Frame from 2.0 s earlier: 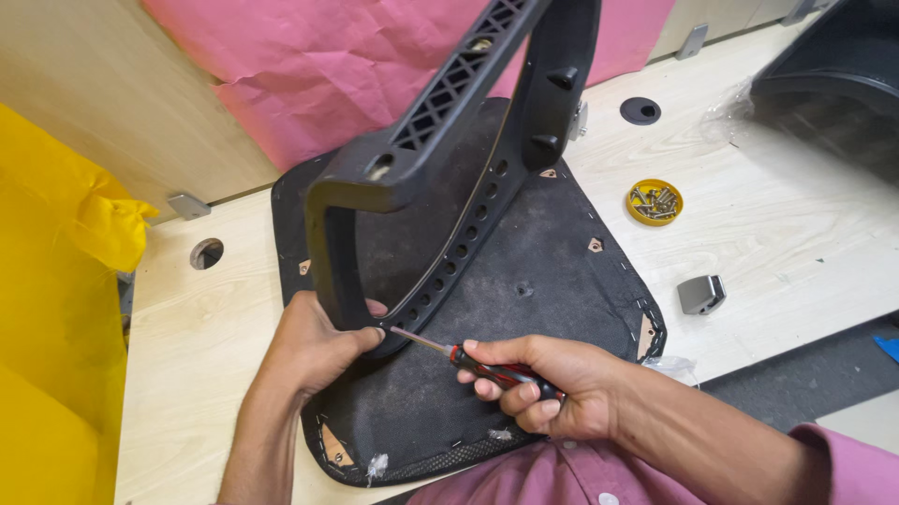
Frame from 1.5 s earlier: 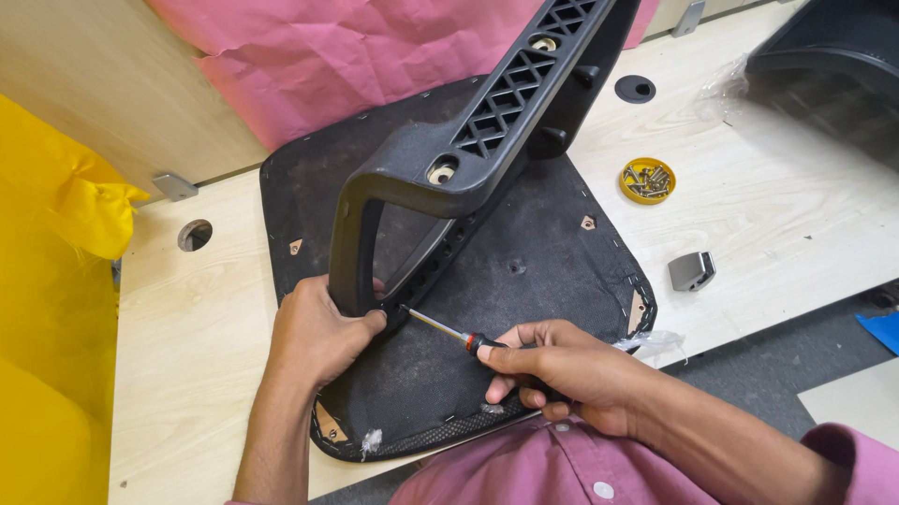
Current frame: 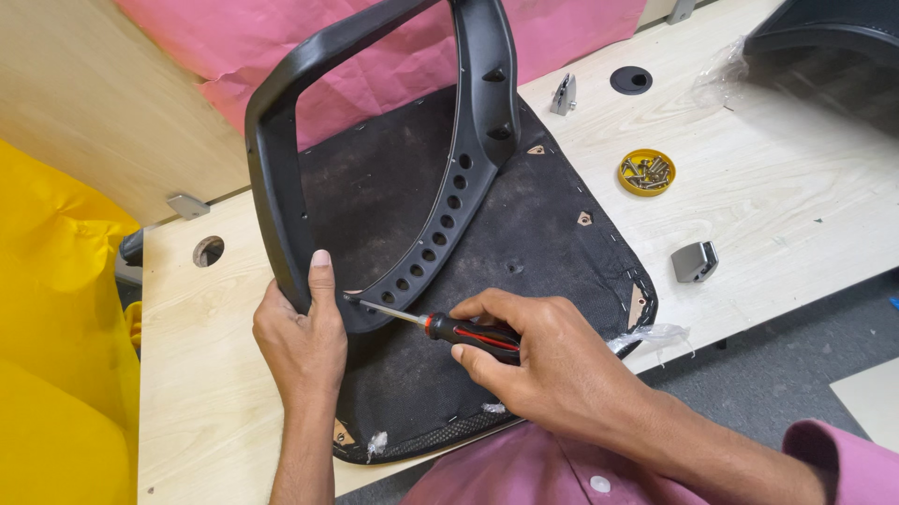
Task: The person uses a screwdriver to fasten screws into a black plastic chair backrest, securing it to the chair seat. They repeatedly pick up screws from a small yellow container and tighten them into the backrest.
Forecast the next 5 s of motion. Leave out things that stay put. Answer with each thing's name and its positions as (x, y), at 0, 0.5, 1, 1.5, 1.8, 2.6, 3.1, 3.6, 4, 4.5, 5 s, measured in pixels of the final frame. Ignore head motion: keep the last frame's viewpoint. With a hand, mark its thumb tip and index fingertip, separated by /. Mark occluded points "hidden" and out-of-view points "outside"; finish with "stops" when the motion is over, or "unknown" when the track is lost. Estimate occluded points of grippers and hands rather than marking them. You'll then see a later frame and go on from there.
red and black screwdriver: (440, 327) (418, 321) (398, 304) (401, 292) (404, 288) (381, 296) (437, 311) (424, 307) (420, 304) (397, 297) (378, 292)
small metal screw: (348, 297) (334, 287) (326, 270) (320, 259) (318, 251) (311, 257) (322, 268) (333, 278) (330, 280) (323, 278) (302, 254)
left hand: (320, 257)/(332, 293) (305, 240)/(315, 242) (251, 207)/(318, 233) (256, 187)/(316, 223) (244, 177)/(310, 215) (202, 202)/(308, 222) (215, 236)/(319, 244) (219, 246)/(319, 249) (222, 242)/(318, 248) (218, 236)/(316, 243) (207, 195)/(299, 221)
right hand: (466, 356)/(467, 333) (438, 354)/(431, 310) (396, 320)/(398, 320) (418, 273)/(402, 306) (408, 303)/(436, 298) (391, 289)/(409, 312) (457, 289)/(450, 322) (441, 332)/(445, 312) (432, 334)/(437, 296) (436, 323)/(409, 297) (382, 312)/(390, 284)

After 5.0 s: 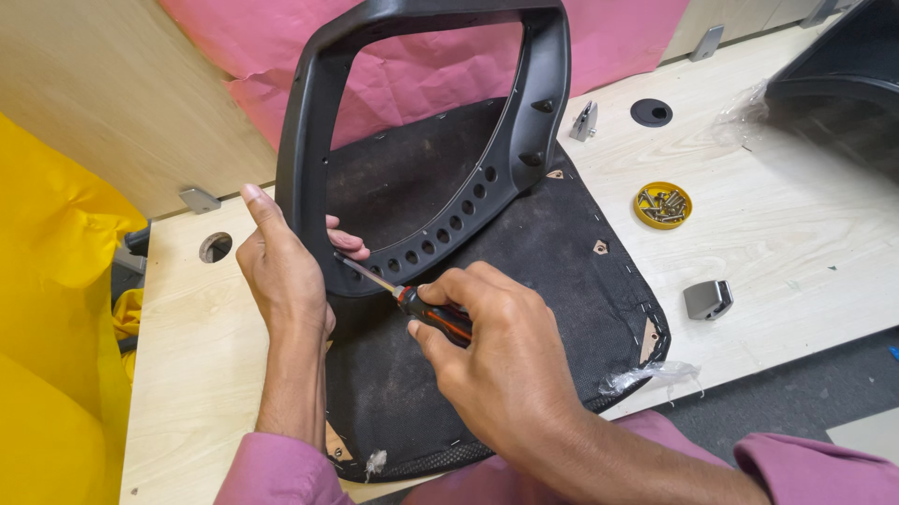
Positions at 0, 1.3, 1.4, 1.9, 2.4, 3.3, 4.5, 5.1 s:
black plastic chair frame with holes: (471, 199) (478, 206) (482, 213) (509, 246) (515, 239) (533, 242) stops
red and black screwdriver: (410, 300) (486, 326) (489, 329) (494, 343) (503, 354) (780, 293) (749, 189) (750, 177)
small metal screw: (339, 257) (414, 279) (420, 283) (435, 284) (450, 280) hidden hidden hidden
left hand: (244, 190)/(328, 222) (366, 276)/(353, 271) (369, 299)/(354, 286) (403, 356)/(404, 395) (399, 339)/(407, 406) (699, 283)/(686, 307) (725, 223)/(695, 199) (734, 222)/(696, 187)
right hand: (412, 321)/(421, 294) (504, 316)/(503, 347) (504, 316)/(505, 348) (510, 336)/(503, 367) (511, 359)/(500, 380) (741, 310)/(742, 321) (761, 210)/(714, 200) (757, 197)/(714, 181)

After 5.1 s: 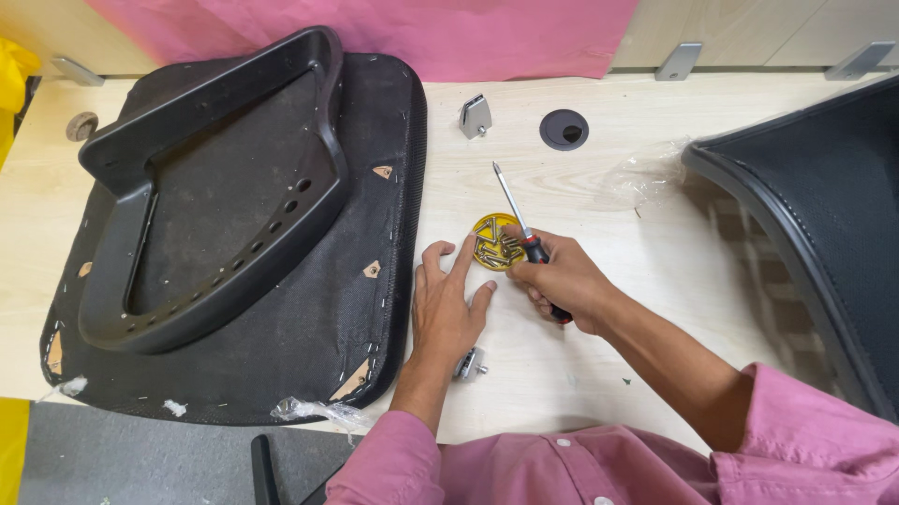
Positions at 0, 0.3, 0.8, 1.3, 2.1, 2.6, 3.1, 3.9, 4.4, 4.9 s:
red and black screwdriver: (532, 247) (517, 233) (521, 221) (505, 225) (495, 217) (497, 212) (497, 216) (498, 220) (491, 193) (498, 190)
left hand: (492, 289)/(473, 236) (499, 283)/(474, 222) (500, 282)/(479, 230) (518, 283)/(479, 217) (515, 278)/(469, 211) (503, 269)/(479, 219) (499, 270)/(478, 223) (493, 267)/(477, 226) stops
right hand: (514, 274)/(507, 234) (504, 260)/(490, 225) (505, 245)/(493, 223) (497, 249)/(485, 220) (481, 238)/(469, 230) (490, 231)/(486, 228) (495, 232)/(492, 226) (505, 230)/(488, 210) (491, 208)/(495, 214) (489, 206)/(489, 204)

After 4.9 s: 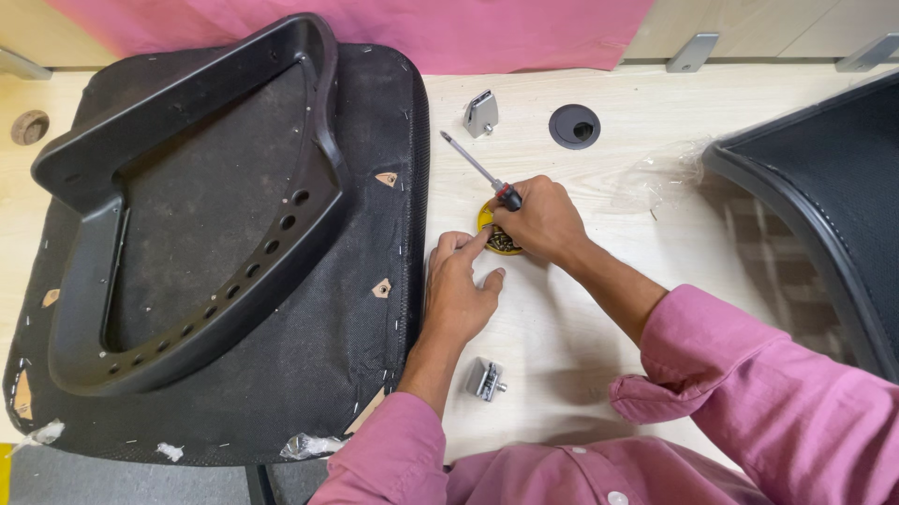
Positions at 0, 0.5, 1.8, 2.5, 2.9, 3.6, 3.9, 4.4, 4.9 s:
red and black screwdriver: (506, 195) (489, 198) (486, 198) (501, 194) (526, 192) (555, 192) (544, 196) (279, 232) (31, 267)
small metal screw: hidden hidden hidden hidden hidden hidden hidden (205, 244) outside
left hand: (500, 275)/(487, 231) (502, 280)/(490, 242) (501, 282)/(492, 241) (495, 270)/(486, 235) (485, 208)/(485, 204) (472, 222)/(472, 197) (456, 213)/(455, 213) (173, 250)/(209, 241) outside
right hand: (497, 213)/(496, 210) (494, 216)/(497, 227) (494, 217)/(500, 225) (494, 218)/(510, 221) (506, 212)/(515, 223) (522, 204)/(522, 214) (516, 210)/(511, 217) (224, 235)/(251, 263) outside/(18, 292)

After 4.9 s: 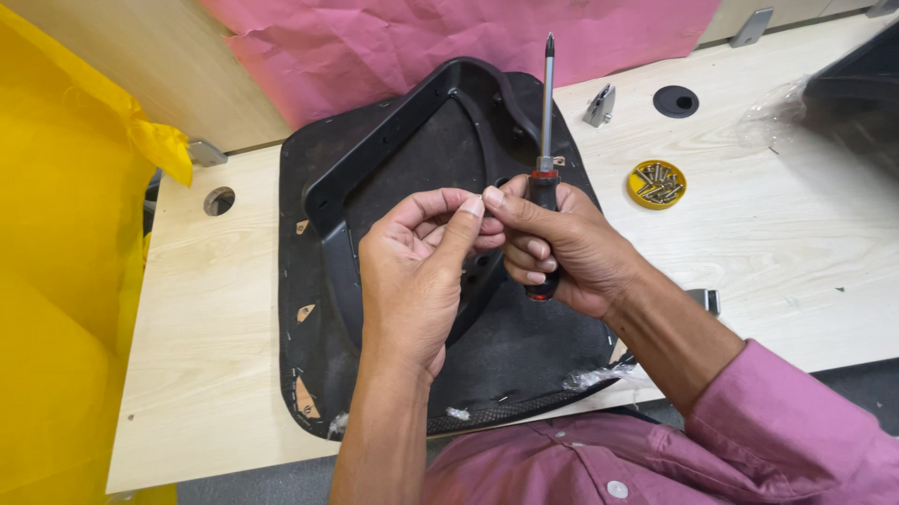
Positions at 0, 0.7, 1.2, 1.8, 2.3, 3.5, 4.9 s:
red and black screwdriver: (542, 182) (459, 143) (409, 154) (442, 127) stops
small metal screw: (483, 199) (380, 168) (332, 166) (364, 144) (365, 140) (364, 143) (368, 149)
left hand: (474, 200)/(479, 196) (361, 164)/(367, 164) (293, 163)/(297, 162) (329, 145)/(325, 135) (330, 142)/(324, 126) (325, 145)/(321, 136) (322, 149)/(318, 137)
right hand: (501, 190)/(513, 212) (412, 158)/(417, 183) (369, 165)/(361, 194) (401, 141)/(392, 175) (404, 138)/(394, 169) (408, 135)/(390, 168) (415, 132)/(400, 171)

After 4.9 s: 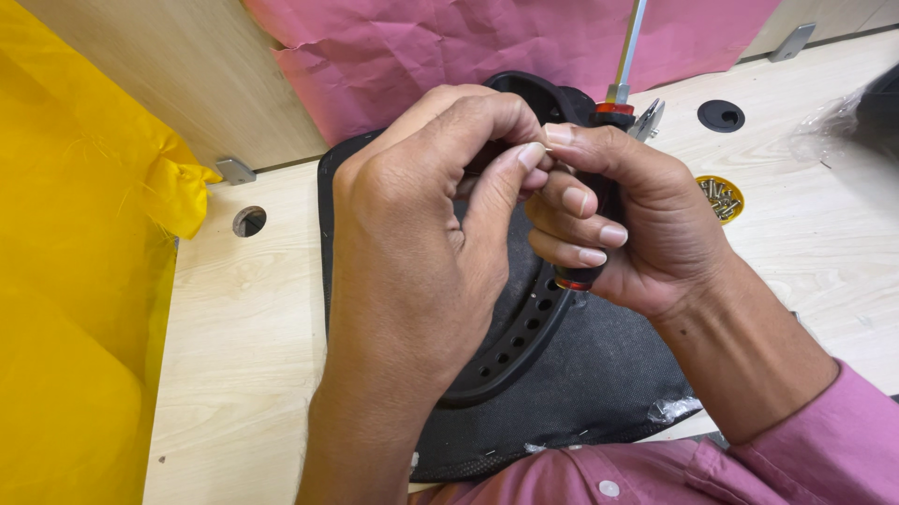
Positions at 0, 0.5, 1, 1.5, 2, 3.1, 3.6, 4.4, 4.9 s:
black plastic chair frame with holes: (545, 281) (545, 281) (545, 281) (545, 281) (545, 281) (568, 245) (527, 248) stops
red and black screwdriver: (612, 119) (604, 124) (594, 129) (584, 129) (593, 135) (507, 236) (475, 253) (472, 213) (504, 166)
small metal screw: (545, 146) (540, 139) (519, 138) (513, 143) (510, 175) (449, 276) (429, 290) (404, 248) (396, 191)
left hand: (525, 143)/(532, 127) (528, 134)/(525, 120) (507, 143)/(509, 132) (505, 145)/(511, 133) (359, 176)/(357, 171) (418, 305)/(396, 317) (361, 293)/(373, 304) (361, 252)/(371, 246) (375, 215)/(382, 194)
right hand: (570, 131)/(552, 173) (569, 118)/(555, 159) (548, 134)/(543, 164) (538, 143)/(533, 165) (525, 160)/(520, 183) (461, 274)/(453, 269) (440, 286)/(440, 288) (411, 249)/(410, 240) (407, 204)/(413, 190)

